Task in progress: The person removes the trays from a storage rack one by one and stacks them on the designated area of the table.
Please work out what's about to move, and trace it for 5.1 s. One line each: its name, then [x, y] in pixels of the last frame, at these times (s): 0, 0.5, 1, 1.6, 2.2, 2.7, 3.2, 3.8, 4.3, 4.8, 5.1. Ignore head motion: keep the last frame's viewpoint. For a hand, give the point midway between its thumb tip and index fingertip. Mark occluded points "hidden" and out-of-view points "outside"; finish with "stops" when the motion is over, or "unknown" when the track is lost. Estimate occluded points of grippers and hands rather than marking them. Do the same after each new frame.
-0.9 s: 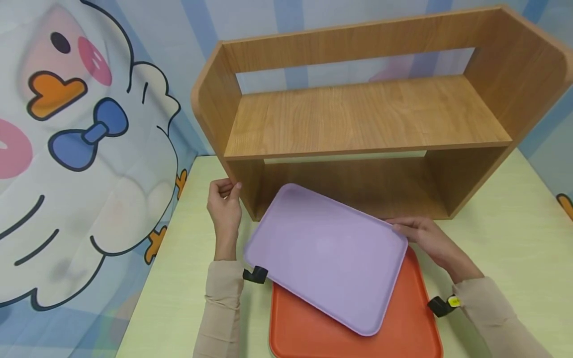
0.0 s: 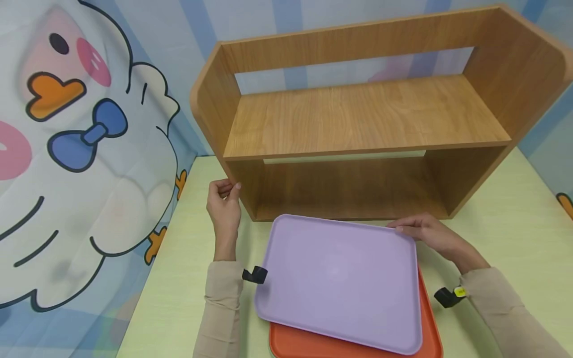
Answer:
purple plastic tray: [341, 281] [349, 292] [351, 295] stops

